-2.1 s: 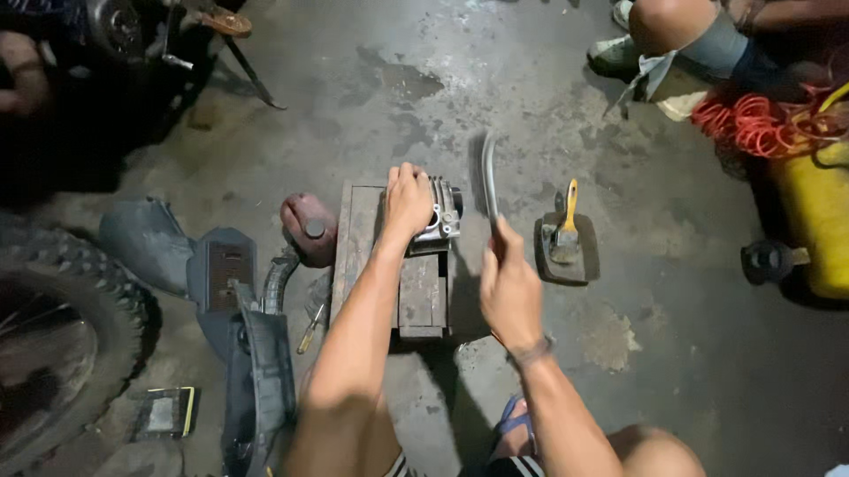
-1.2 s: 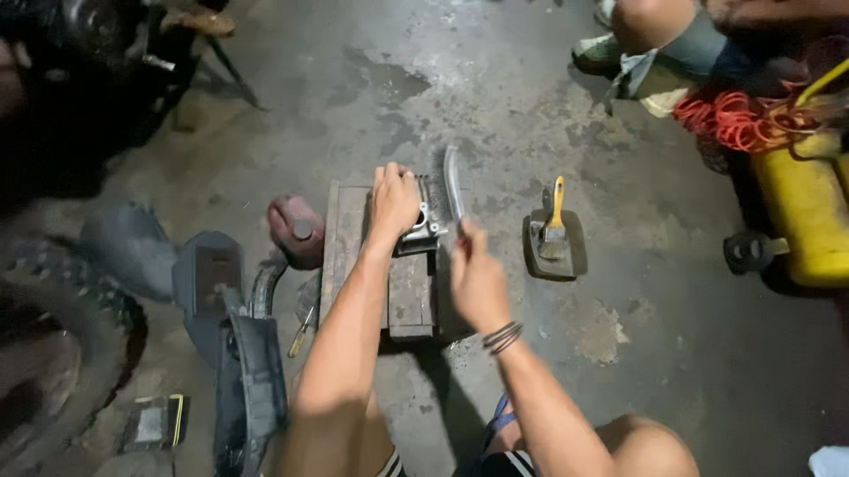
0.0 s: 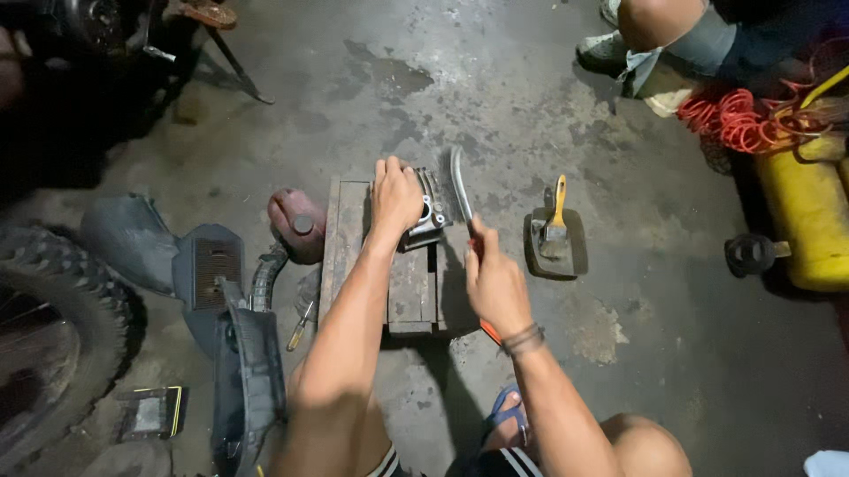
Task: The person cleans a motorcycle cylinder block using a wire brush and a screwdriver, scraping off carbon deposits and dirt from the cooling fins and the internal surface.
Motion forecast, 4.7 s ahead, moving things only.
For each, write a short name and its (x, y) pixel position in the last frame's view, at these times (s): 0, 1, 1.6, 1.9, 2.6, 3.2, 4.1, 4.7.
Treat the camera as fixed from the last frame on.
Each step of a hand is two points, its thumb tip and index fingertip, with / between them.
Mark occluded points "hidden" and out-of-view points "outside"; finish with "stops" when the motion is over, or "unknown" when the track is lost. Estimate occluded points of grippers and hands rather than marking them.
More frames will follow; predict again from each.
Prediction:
wire brush with red handle: (470, 223) (471, 225) (477, 244) (467, 224) (462, 218) (468, 212) (462, 200) (539, 186)
right hand: (473, 255)/(475, 224) (480, 256)/(477, 234) (480, 285)/(480, 263) (475, 262)/(472, 233) (473, 255)/(469, 224) (476, 249)/(472, 218) (471, 240)/(466, 209) (528, 215)/(546, 186)

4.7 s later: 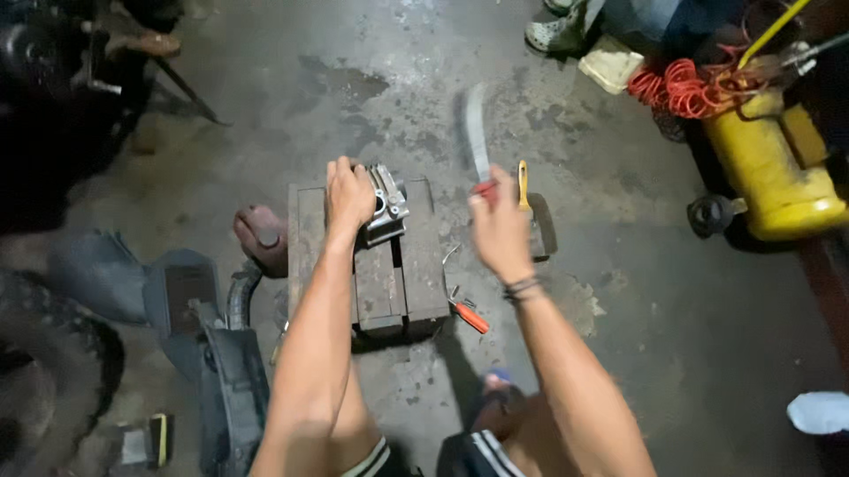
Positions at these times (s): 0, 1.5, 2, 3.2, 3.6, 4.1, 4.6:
finned metal cylinder block: (375, 205) (383, 200) (380, 196) (384, 253) (390, 250) (394, 247) (408, 249)
wire brush with red handle: (483, 170) (537, 207) (542, 200) (538, 206) (459, 251) (469, 257) (485, 261)
left hand: (359, 169)/(357, 168) (397, 209)/(364, 155) (392, 215)/(353, 164) (365, 217)/(374, 203) (394, 218)/(397, 216) (405, 214)/(406, 222) (413, 204)/(407, 219)
right hand: (476, 198)/(490, 169) (531, 241)/(540, 212) (539, 234)/(550, 210) (549, 220)/(532, 237) (482, 256)/(514, 270) (485, 257)/(516, 272) (499, 260)/(525, 275)

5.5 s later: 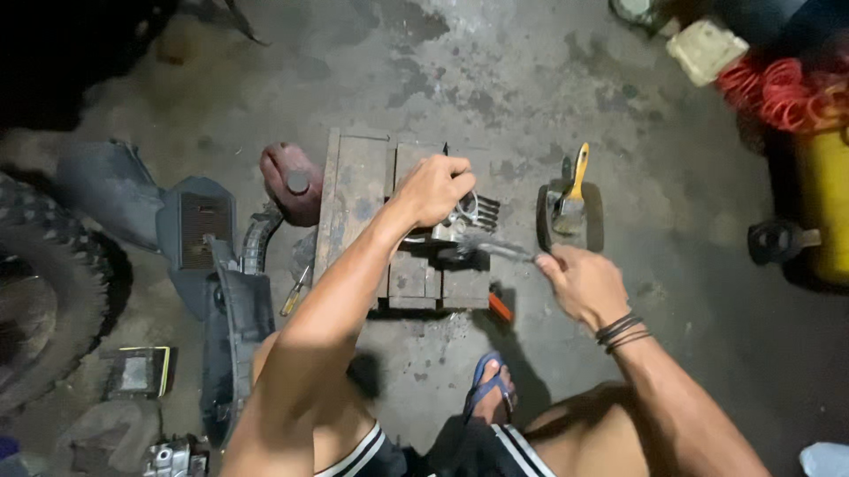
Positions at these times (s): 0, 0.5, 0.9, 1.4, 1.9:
wire brush with red handle: (524, 256) (532, 257) (528, 253) (519, 253) (542, 253)
right hand: (538, 259)/(559, 274) (542, 258)/(564, 276) (542, 251)/(563, 271) (533, 254)/(555, 272) (556, 254)/(577, 276)

